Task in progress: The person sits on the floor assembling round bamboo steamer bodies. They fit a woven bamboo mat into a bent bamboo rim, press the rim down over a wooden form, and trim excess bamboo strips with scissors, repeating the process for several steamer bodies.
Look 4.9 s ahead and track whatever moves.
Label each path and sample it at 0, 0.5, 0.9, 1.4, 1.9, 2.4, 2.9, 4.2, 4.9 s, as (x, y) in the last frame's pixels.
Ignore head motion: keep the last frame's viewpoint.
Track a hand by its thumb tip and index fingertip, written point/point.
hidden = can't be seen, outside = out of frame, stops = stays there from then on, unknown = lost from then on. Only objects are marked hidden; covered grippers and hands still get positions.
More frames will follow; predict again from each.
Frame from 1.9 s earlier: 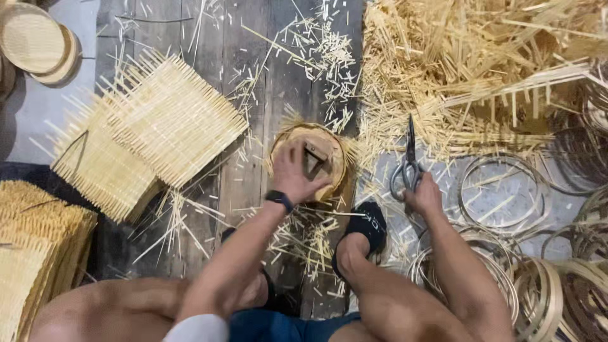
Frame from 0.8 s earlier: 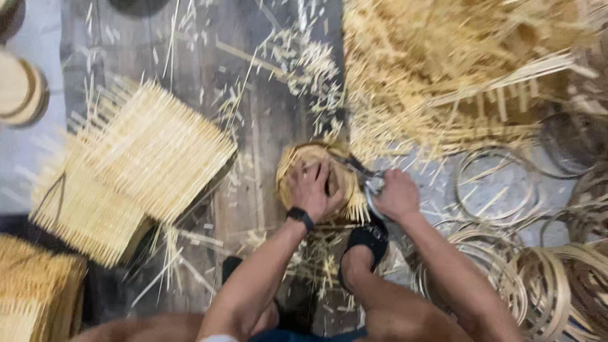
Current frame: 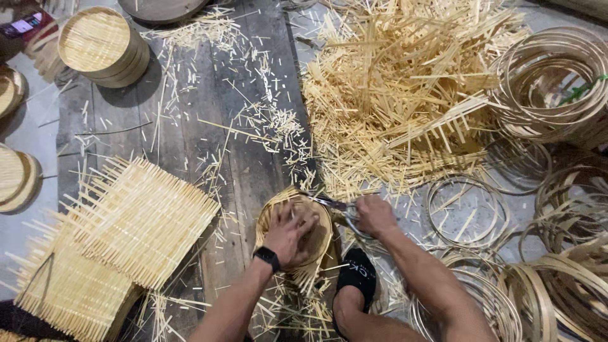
large metal scissors: (342, 208) (350, 208) (345, 210) (336, 204) (346, 208) (349, 210) (330, 209) (386, 191) (384, 192)
left hand: (310, 251)/(311, 209) (304, 253)/(302, 204) (317, 243)/(279, 207) (306, 252)/(302, 207) (307, 253)/(295, 205) (306, 248)/(303, 222) (308, 248)/(310, 237) (290, 213)/(271, 189) (305, 205)/(301, 201)
right hand: (359, 214)/(364, 206) (359, 215)/(364, 201) (354, 213)/(360, 201) (355, 216)/(364, 204) (356, 210)/(363, 202) (359, 224)/(373, 206) (347, 219)/(357, 209) (373, 214)/(407, 204) (329, 239)/(335, 240)

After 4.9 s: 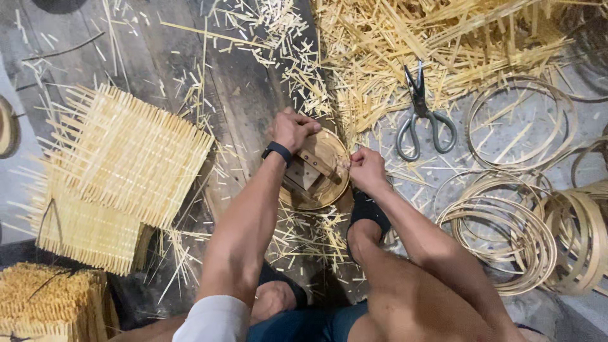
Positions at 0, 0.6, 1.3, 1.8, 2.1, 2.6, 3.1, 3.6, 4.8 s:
round wooden form with handle: (311, 168) (310, 169) (314, 150) (318, 148) (316, 145) (353, 155) (369, 148) (295, 144) hidden
round woven bamboo steamer body: (312, 169) (311, 170) (314, 151) (305, 139) (306, 136) (278, 149) (229, 72) hidden hidden
woven bamboo mat: (136, 156) (136, 156) (136, 156) (136, 156) (136, 156) (136, 156) (136, 156) (136, 156) (293, 148)
left hand: (318, 127)/(313, 122) (280, 150)/(275, 146) (294, 178)/(299, 178) (294, 150)/(291, 129) (290, 141)/(292, 125) (230, 135)/(242, 150) (213, 112)/(226, 108) (262, 136)/(263, 131) (250, 159)/(245, 158)
right hand: (347, 164)/(354, 164) (348, 165)/(350, 164) (349, 170)/(347, 173) (320, 161)/(346, 131) (321, 156)/(344, 131) (389, 161)/(371, 137) (405, 157)/(390, 134) (337, 146)/(332, 146) (334, 145)/(340, 135)

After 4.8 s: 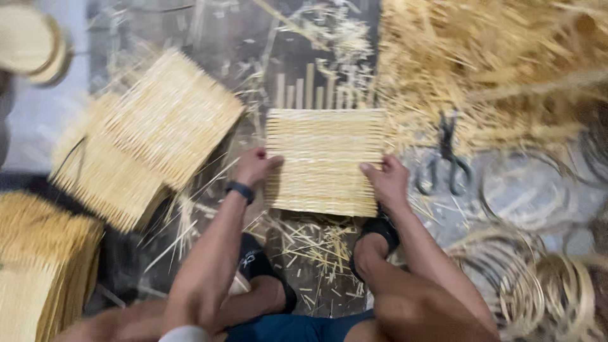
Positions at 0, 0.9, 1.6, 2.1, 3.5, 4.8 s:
bent bamboo rim: hidden (577, 233) (343, 199) (309, 150) (325, 160) (325, 158)
left hand: (281, 159)/(275, 157) (332, 145)/(332, 131) (275, 126)/(279, 152) (226, 115)/(239, 138) (281, 157)/(276, 152) (283, 155)/(279, 154)
right hand: (362, 167)/(369, 160) (547, 205)/(536, 199) (444, 140)/(405, 162) (407, 163)/(387, 205) (370, 154)/(374, 150) (372, 147)/(375, 147)

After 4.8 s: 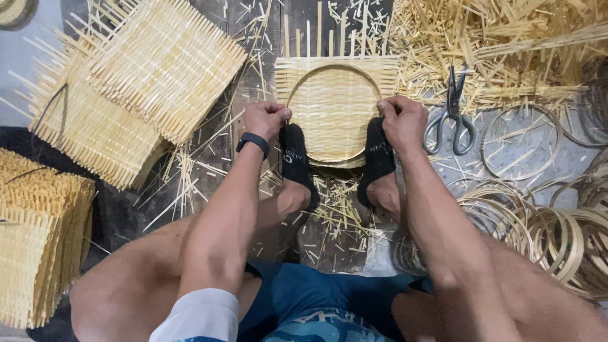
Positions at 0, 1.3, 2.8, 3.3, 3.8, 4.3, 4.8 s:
large metal scissors: (452, 113) (452, 113) (447, 113) (445, 147) (396, 131) (395, 124) (398, 123)
round wooden form with handle: hidden hidden (325, 140) (336, 125) (339, 128) stops
woven bamboo mat: (335, 110) (336, 117) (327, 139) (334, 123) (341, 128) stops
bent bamboo rim: (333, 114) (336, 118) (326, 141) (335, 126) (339, 129) stops
left hand: (287, 112)/(283, 111) (332, 67)/(327, 75) (290, 193)/(306, 158) (350, 146)/(348, 123) (361, 145)/(338, 97) (355, 157)/(356, 137) (358, 141)/(330, 99)
right hand: (383, 102)/(386, 103) (352, 74)/(348, 82) (421, 144)/(460, 130) (432, 169)/(436, 164) (397, 149)/(418, 134) (408, 139)/(419, 125) (404, 130)/(419, 122)

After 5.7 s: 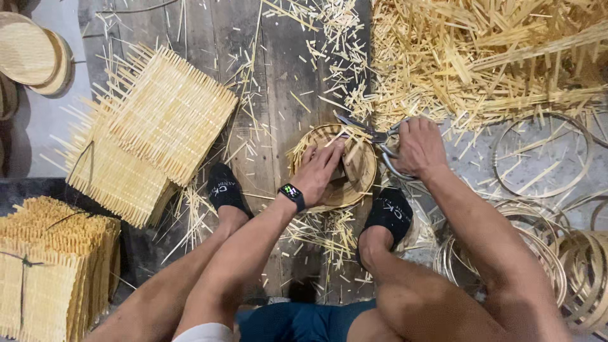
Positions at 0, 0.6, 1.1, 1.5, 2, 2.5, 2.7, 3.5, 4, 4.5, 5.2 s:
large metal scissors: (378, 140) (385, 137) (379, 137) (384, 140) (375, 138) (385, 139) (371, 135) (450, 128) stops
left hand: (321, 175)/(342, 140) (347, 192)/(320, 141) (331, 202)/(336, 141) (355, 182)/(326, 137) (339, 195)/(346, 144) (352, 186)/(340, 144) (346, 190)/(345, 148) (322, 134)/(316, 119) (347, 136)/(341, 131) (304, 158)/(298, 153) (320, 186)/(323, 182)
right hand: (401, 151)/(416, 136) (401, 145)/(408, 131) (396, 143)/(409, 136) (396, 155)/(413, 136) (392, 151)/(410, 134) (397, 146)/(412, 135) (390, 147)/(408, 132) (437, 155)/(478, 137) (370, 162)/(376, 162) (377, 176)/(376, 177) (368, 183)/(366, 188)

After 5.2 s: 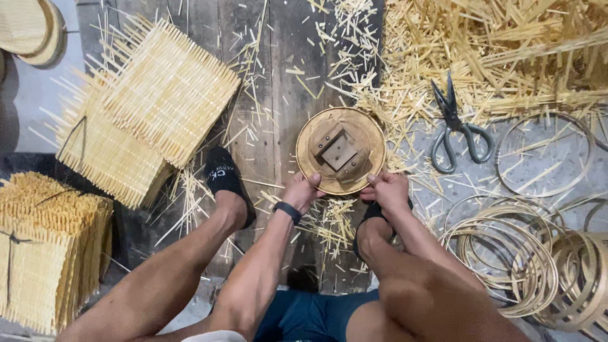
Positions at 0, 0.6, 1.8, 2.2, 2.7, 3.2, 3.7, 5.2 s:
round wooden form with handle: (340, 150) (361, 136) (362, 146) (326, 133) (326, 131) hidden hidden hidden
woven bamboo mat: (340, 151) (354, 124) hidden hidden hidden hidden hidden hidden
bent bamboo rim: (340, 151) (354, 124) hidden hidden hidden hidden hidden hidden
woven bamboo mat: (171, 92) (171, 92) (171, 92) (171, 92) (139, 68) (335, 134) (317, 141) (342, 163)
left hand: (319, 176)/(323, 172) (334, 136)/(335, 119) (338, 132)/(347, 140) (263, 113)/(255, 100) (158, 95)/(152, 83) (316, 197)/(311, 171) (275, 148)/(267, 142) (295, 134)/(311, 189)
right hand: (368, 175)/(365, 181) (346, 160)/(353, 141) (402, 152)/(382, 142) (360, 154)/(352, 159) (378, 152)/(366, 158) (369, 144)/(373, 135) (397, 142)/(407, 135) (310, 207)/(324, 197)

